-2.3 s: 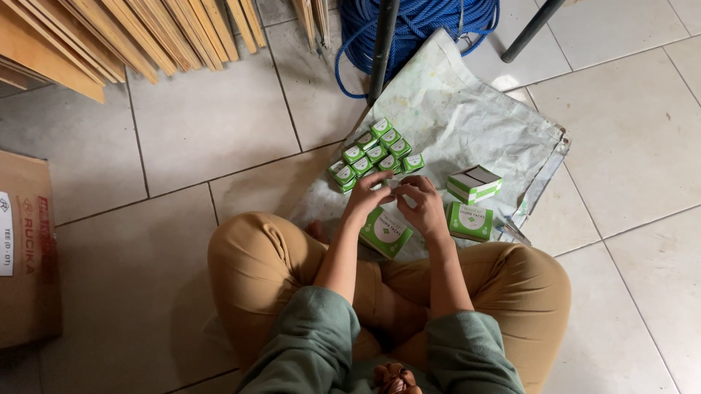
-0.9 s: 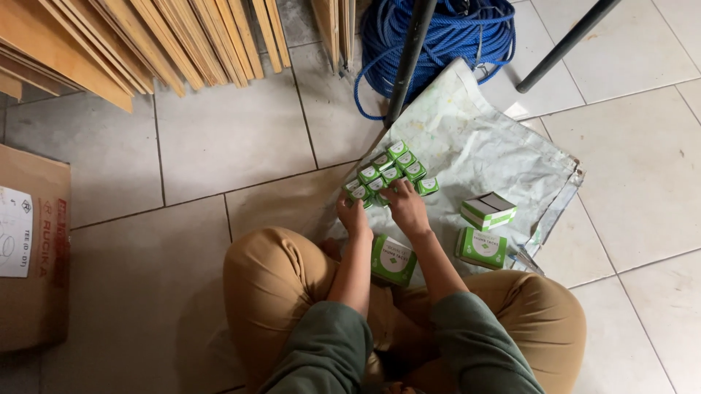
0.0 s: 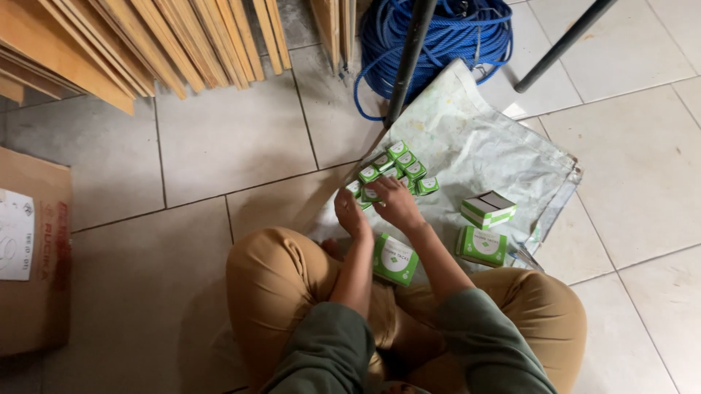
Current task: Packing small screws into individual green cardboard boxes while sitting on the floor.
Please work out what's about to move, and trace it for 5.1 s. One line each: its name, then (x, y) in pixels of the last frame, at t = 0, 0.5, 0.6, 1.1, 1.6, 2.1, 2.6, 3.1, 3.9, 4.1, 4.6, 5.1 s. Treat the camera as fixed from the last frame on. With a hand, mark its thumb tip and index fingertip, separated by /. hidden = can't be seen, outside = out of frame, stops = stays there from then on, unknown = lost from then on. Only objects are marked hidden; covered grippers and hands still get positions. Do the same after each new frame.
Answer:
small green tack box: (378, 198) (422, 200) (422, 200) (413, 206) (417, 205) (424, 209) (408, 202) (410, 205) (404, 206) (406, 209) (408, 213) (409, 206)
left hand: (346, 189)/(341, 188) (421, 226)/(421, 185) (422, 226)/(418, 186) (421, 214)/(415, 187) (424, 211)/(413, 187) (429, 225)/(422, 193) (419, 211)/(401, 183) (420, 214)/(405, 185) (416, 213)/(403, 190) (418, 213)/(407, 194) (415, 219)/(413, 200) (417, 216)/(415, 193)
right hand: (374, 201)/(367, 185) (413, 213)/(425, 195) (415, 214)/(426, 196) (421, 211)/(418, 198) (426, 205)/(426, 193) (444, 199)/(443, 190) (412, 239)/(420, 230) (422, 232)/(421, 231) (412, 208)/(410, 205) (416, 208)/(414, 208) (413, 215)/(411, 214) (419, 207)/(419, 199)

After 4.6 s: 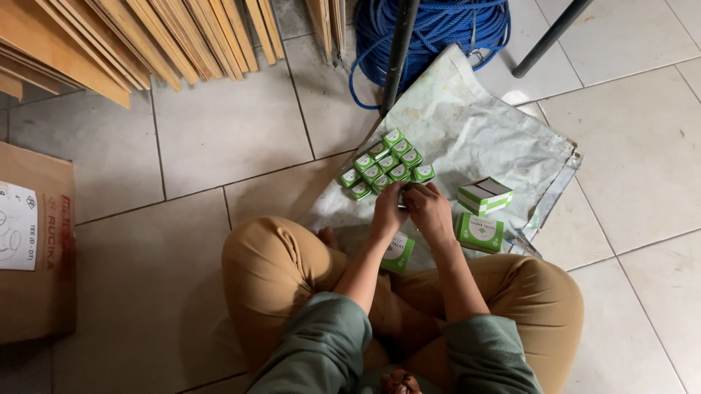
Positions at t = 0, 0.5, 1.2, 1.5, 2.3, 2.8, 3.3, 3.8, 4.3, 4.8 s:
small green tack box: (403, 198) (403, 192) (405, 195) (406, 192) (405, 191) (400, 193) (419, 208) (406, 192) stops
small green tack box: (359, 189) (359, 189) (359, 189) (359, 189) (359, 189) (359, 189) (359, 189) (359, 189) (357, 192) (377, 183)
left hand: (411, 205)/(408, 185) (412, 202)/(410, 178) (411, 198)/(409, 183) (407, 198)/(403, 174) (398, 193)/(397, 176) (395, 194)/(393, 178) (354, 189)/(358, 177) (358, 200)/(353, 188) (363, 203)/(349, 194) (382, 193)/(374, 174)
right hand: (407, 201)/(405, 199) (412, 192)/(412, 183) (416, 193)/(412, 183) (414, 195)/(412, 190) (416, 196)/(406, 196) (406, 203)/(405, 200) (424, 216)/(420, 200) (411, 203)/(411, 187) (415, 203)/(407, 198) (417, 206)/(414, 192)

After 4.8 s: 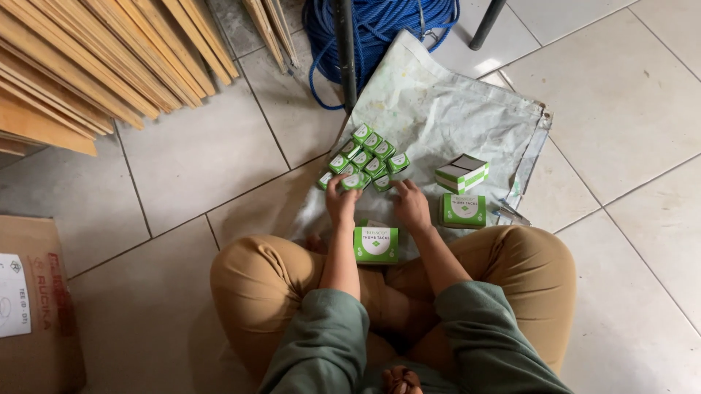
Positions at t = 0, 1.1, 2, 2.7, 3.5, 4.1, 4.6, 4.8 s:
small green tack box: (352, 182) (341, 194) (360, 196) (372, 190) (381, 192) stops
small green tack box: (325, 181) hidden (374, 209) stops
left hand: (359, 190)/(347, 173) (343, 206)/(334, 193) (377, 213)/(366, 194) (382, 202)/(375, 182) (383, 201)/(378, 183) (385, 206)/(381, 172) (391, 207)/(386, 180) (390, 210)/(387, 181)
right hand: (395, 197)/(390, 183) (405, 209)/(409, 204) (402, 212)/(405, 212) (405, 189)/(402, 187) (385, 200)/(389, 184) (386, 200)/(388, 187) (391, 199)/(389, 197) (391, 198)/(391, 197)

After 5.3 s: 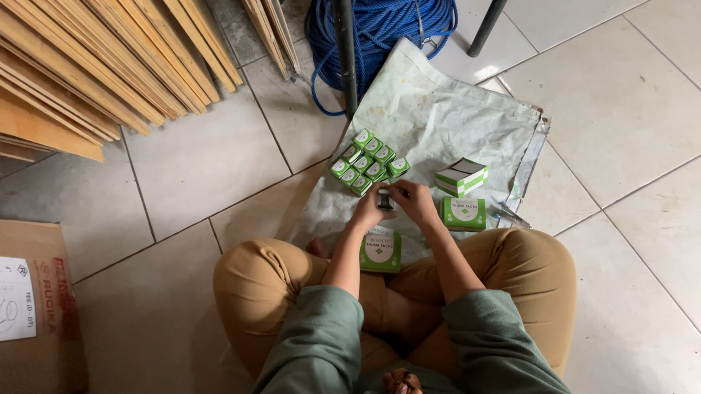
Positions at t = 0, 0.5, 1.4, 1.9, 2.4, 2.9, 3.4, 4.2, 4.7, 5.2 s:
small green tack box: (384, 200) (369, 189) (380, 196) (380, 186) (389, 175) (386, 177) (382, 178) (383, 182) stops
left hand: (398, 213)/(388, 189) (365, 184)/(367, 176) (381, 184)/(377, 181) (377, 180)/(382, 172) (383, 170)/(393, 161) (374, 172)/(385, 160) (379, 181)/(386, 161) (382, 185)/(386, 165) (375, 185)/(385, 175) (384, 190)/(381, 175)
right hand: (391, 187)/(390, 189) (413, 193)/(412, 186) (386, 191)/(387, 190) (389, 186)/(389, 177) (390, 178)/(391, 175) (398, 175)/(397, 174) (393, 179)/(391, 178) (388, 179)/(389, 177) (386, 185)/(384, 181) (390, 183)/(390, 187)

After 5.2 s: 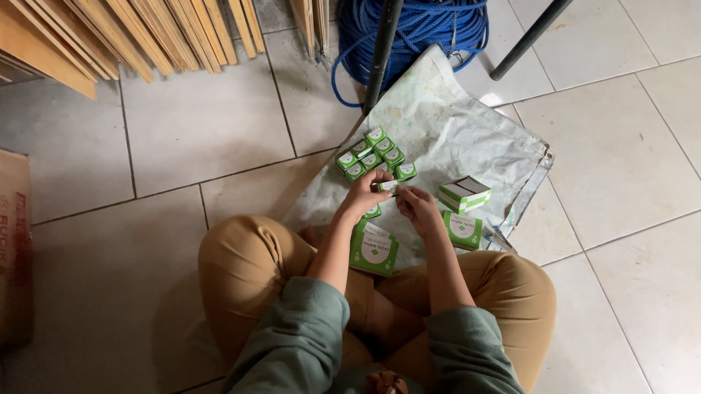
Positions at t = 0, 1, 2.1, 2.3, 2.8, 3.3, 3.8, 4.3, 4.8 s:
small green tack box: (372, 210) (372, 200) (385, 197) (386, 197) (386, 196) (381, 189) (379, 189) (384, 198) (384, 199)
left hand: (392, 193)/(391, 177) (369, 210)/(365, 199) (390, 206)/(388, 173) (390, 206)/(388, 177) (393, 210)/(393, 180) (377, 177)/(376, 176) (375, 179)/(373, 178) (384, 188)/(388, 183) (383, 196)/(387, 184)
right hand: (399, 187)/(397, 191) (390, 196)/(387, 190) (387, 199)/(393, 192) (391, 199)/(390, 198) (404, 191)/(400, 190) (410, 198)/(406, 187) (400, 198)/(398, 185) (385, 198)/(387, 193) (388, 199)/(389, 192)

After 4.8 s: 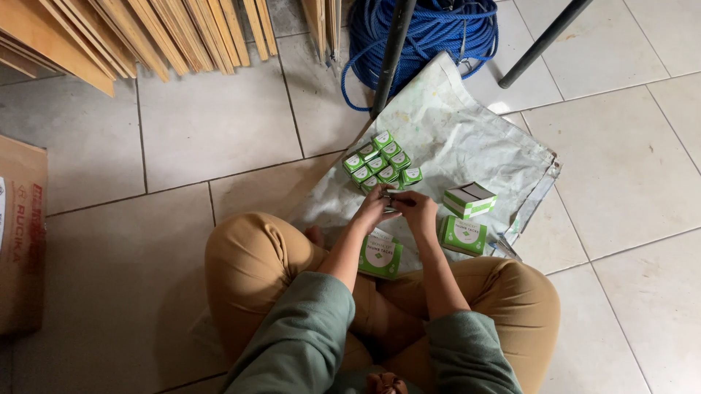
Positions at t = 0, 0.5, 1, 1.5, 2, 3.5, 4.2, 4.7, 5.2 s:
small green tack box: (390, 202) (393, 200) (391, 197) (395, 197) (390, 202) (373, 202) (371, 205) hidden hidden
small green tack box: (353, 163) (353, 163) (353, 163) (353, 163) (353, 163) (353, 163) (351, 160) (391, 193) (395, 207)
left hand: (389, 200)/(394, 187) (387, 199)/(394, 187) (388, 193)/(392, 187) (395, 194)/(400, 188) (390, 197)/(395, 191) (377, 215)/(371, 205) (353, 168)/(347, 155) (402, 203)/(394, 178) (396, 219)/(400, 176)
right hand: (394, 203)/(395, 196) (401, 201)/(403, 195) (412, 191)/(411, 189) (401, 196)/(401, 192) (396, 205)/(396, 198) (397, 212)/(399, 211) (404, 209)/(403, 207) (404, 198)/(403, 189) (397, 210)/(400, 200)

